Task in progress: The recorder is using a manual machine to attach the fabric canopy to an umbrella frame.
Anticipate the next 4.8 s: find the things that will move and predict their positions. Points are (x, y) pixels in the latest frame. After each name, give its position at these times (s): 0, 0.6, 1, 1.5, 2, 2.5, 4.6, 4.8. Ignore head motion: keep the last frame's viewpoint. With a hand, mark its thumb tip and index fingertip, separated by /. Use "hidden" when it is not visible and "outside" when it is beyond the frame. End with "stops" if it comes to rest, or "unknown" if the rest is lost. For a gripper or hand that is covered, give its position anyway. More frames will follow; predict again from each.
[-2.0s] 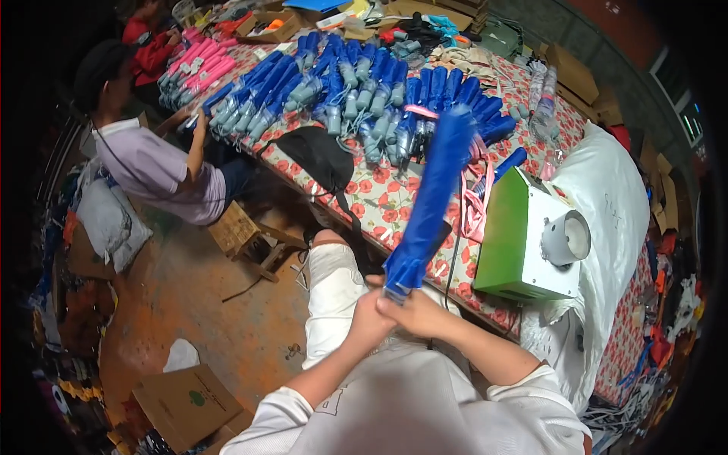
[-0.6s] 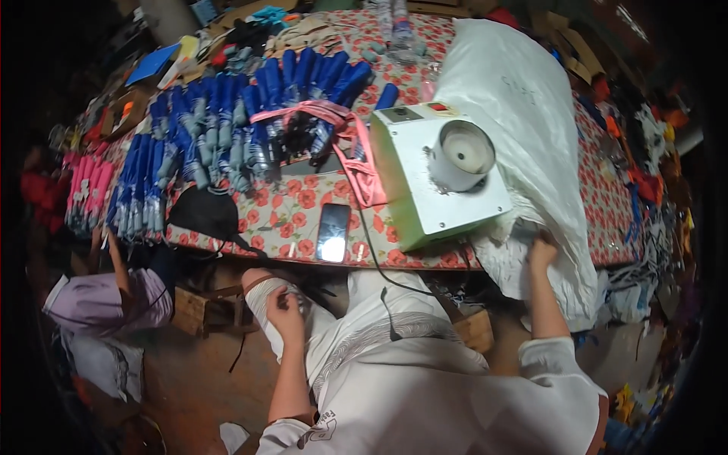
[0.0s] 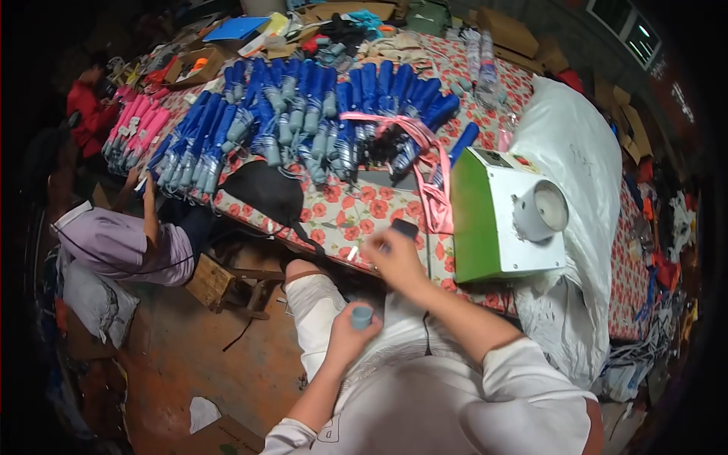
blue folding umbrella: hidden (349, 185) (461, 113) (550, 259) (562, 230) (570, 224) hidden (613, 137)
grey umbrella handle: (361, 317) (332, 318) (375, 345) (365, 336) (374, 330) (384, 335) hidden (431, 305)
left hand: (380, 329)/(373, 315) (357, 316)/(348, 313) (392, 342)/(381, 337) (392, 336)/(377, 325) (387, 325)/(375, 321) (400, 333)/(391, 329) (432, 327)/(418, 300) (382, 323)/(374, 296)
right hand: (366, 249)/(369, 246) (353, 254)/(353, 252) (423, 186)/(406, 196) (503, 303)/(446, 330) (413, 309)/(401, 313) (435, 327)/(415, 319) unknown

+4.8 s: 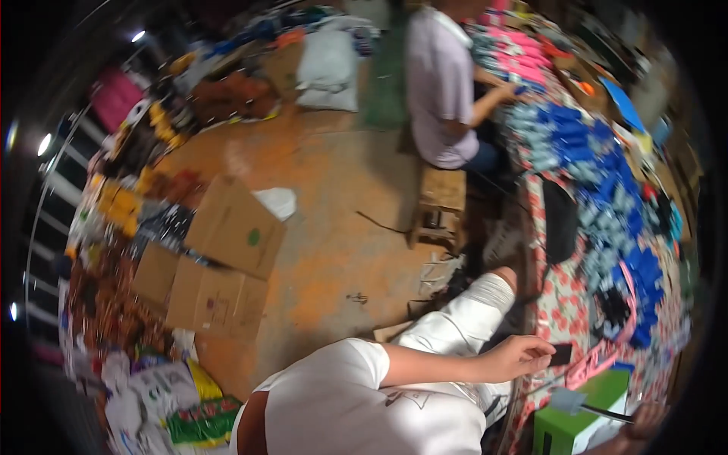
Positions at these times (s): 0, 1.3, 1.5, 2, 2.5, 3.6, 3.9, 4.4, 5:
blue folding umbrella: hidden (614, 310) (579, 307) (563, 272) (569, 327) hidden hidden hidden hidden
grey umbrella handle: (568, 402) hidden hidden (495, 351) hidden hidden hidden hidden hidden
grey umbrella handle: hidden hidden hidden hidden hidden hidden hidden outside (508, 342)
left hand: (542, 375)/(550, 360) (518, 366)/(523, 352) (509, 363)/(514, 339) (493, 366)/(499, 365) (485, 356)/(494, 342) (495, 324)/(502, 319) (498, 334)/(504, 330) (499, 334)/(505, 332) (506, 359)/(514, 346)

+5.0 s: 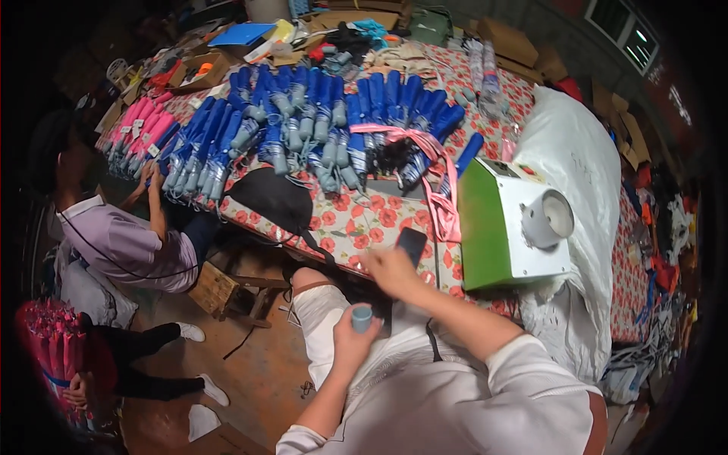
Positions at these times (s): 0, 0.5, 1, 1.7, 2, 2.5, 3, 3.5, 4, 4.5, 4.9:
blue folding umbrella: (356, 131) (359, 128) (362, 227) (560, 269) (539, 278) (508, 259) (500, 244) (525, 239) (578, 170) (678, 120) hidden
grey umbrella handle: (362, 317) (351, 338) (369, 329) (374, 335) (372, 338) (382, 338) (366, 336) (375, 334) (428, 316) (567, 212) (566, 260)
left hand: (380, 325)/(370, 310) (369, 341)/(361, 339) (394, 328)/(383, 322) (394, 331)/(382, 328) (394, 334)/(384, 330) (396, 332)/(389, 331) (382, 328)/(371, 330) (392, 328)/(378, 327) (450, 322)/(430, 297) (460, 329)/(436, 286) (450, 331)/(434, 295)
right hand: (362, 260)/(369, 269) (368, 169)/(381, 174) (375, 316)/(373, 307) (534, 298)/(471, 332) (513, 315)/(452, 337) (462, 305)/(424, 324) (404, 305)/(409, 313) (401, 327)/(413, 291) (573, 196)/(527, 249) (690, 144)/(659, 161) unknown

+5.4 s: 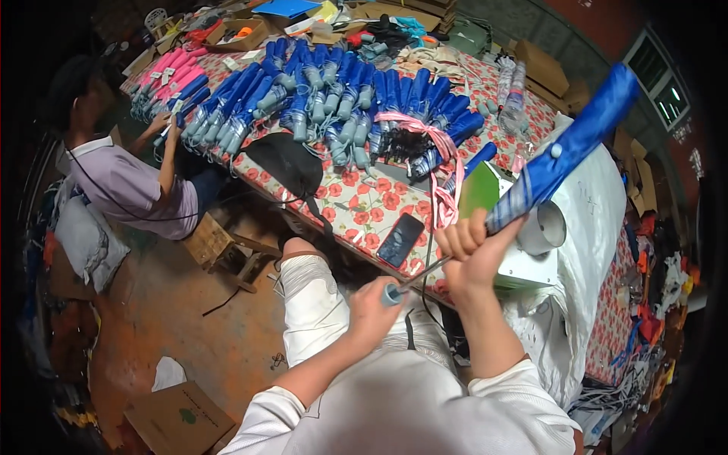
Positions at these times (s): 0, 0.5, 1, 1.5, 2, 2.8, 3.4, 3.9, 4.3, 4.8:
blue folding umbrella: (546, 168) (532, 167) (526, 161) (319, 103) hidden hidden hidden hidden hidden hidden
blue folding umbrella: hidden hidden hidden hidden hidden hidden (452, 144) (452, 142) (410, 162) (423, 147)
grey umbrella handle: (391, 295) (391, 300) (380, 315) (308, 171) hidden hidden hidden hidden hidden hidden
grey umbrella handle: hidden hidden hidden hidden hidden hidden (440, 342) (318, 314) (314, 302) (347, 323)
left hand: (405, 297)/(394, 285) (406, 308)/(396, 300) (392, 321)/(386, 311) (321, 186)/(315, 180) (327, 248)/(319, 230) (351, 294)/(351, 282) (406, 331)/(414, 309) (337, 315)/(328, 309) (334, 303)/(325, 299) (362, 320)/(352, 313)
right hand: (527, 213)/(485, 244) (521, 204)/(475, 245) (489, 196)/(461, 215) (389, 331)/(390, 313) (540, 324)/(542, 329) (542, 320)/(554, 318) (467, 320)/(445, 329) (421, 164)/(430, 177) (378, 192)/(377, 196) (397, 192)/(396, 184)

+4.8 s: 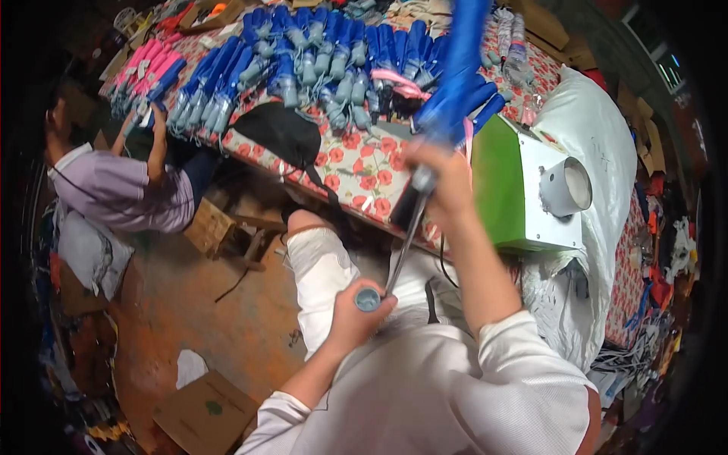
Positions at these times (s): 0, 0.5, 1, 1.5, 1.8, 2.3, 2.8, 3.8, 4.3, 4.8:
blue folding umbrella: (453, 97) (563, 203) (533, 198) (536, 153) (622, 176) hidden (682, 169) (374, 140) (298, 50) hidden
grey umbrella handle: (366, 300) (363, 286) (361, 279) (397, 259) (439, 267) (590, 184) (489, 306) (377, 265) hidden hidden
left hand: (382, 295)/(371, 289) (391, 288)/(375, 277) (385, 276)/(372, 269) (419, 266)/(403, 254) (457, 296)/(444, 260) (458, 295)/(447, 245) (427, 253)/(448, 252) (404, 270)/(398, 263) (283, 110)/(257, 91) (347, 262)/(347, 250)
right hand: (414, 152)/(410, 142) (524, 235)/(458, 274) (386, 256)/(396, 262) (563, 160)/(478, 155) (626, 199)/(564, 241) unknown

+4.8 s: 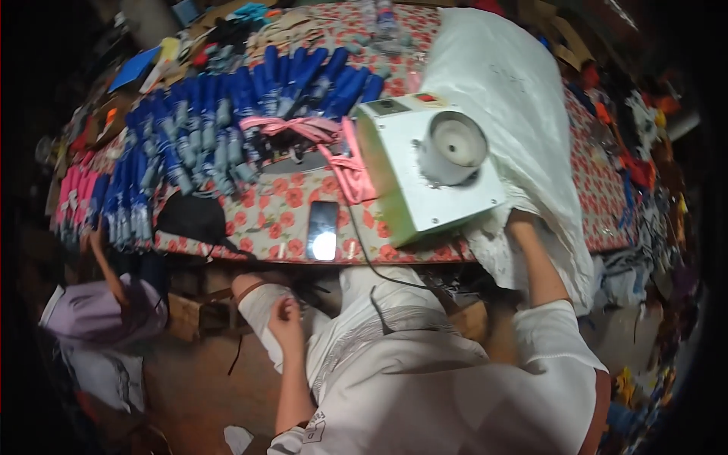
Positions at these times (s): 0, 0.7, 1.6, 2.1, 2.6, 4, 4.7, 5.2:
blue folding umbrella: hidden hidden hidden hidden hidden (264, 189) (341, 262) (423, 204)
grey umbrella handle: hidden (355, 309) (297, 327) (299, 324) (303, 322) (288, 335) (305, 336) (312, 338)
pink fabric tie strap: (293, 126) (293, 126) (282, 162) (287, 210) (199, 345) (247, 386) stops
left hand: (292, 307)/(287, 297) (357, 323)/(355, 300) (310, 323)/(301, 326) (311, 322)/(302, 323) (318, 322)/(309, 321) (308, 325)/(292, 326) (323, 322)/(310, 325) (326, 325)/(316, 329)
right hand: (505, 198)/(508, 189) (355, 328)/(352, 307) (284, 174)/(292, 170) (277, 257)/(282, 250) (195, 408)/(192, 405) (268, 294)/(264, 281) (365, 307)/(322, 336) (326, 333)/(304, 334)

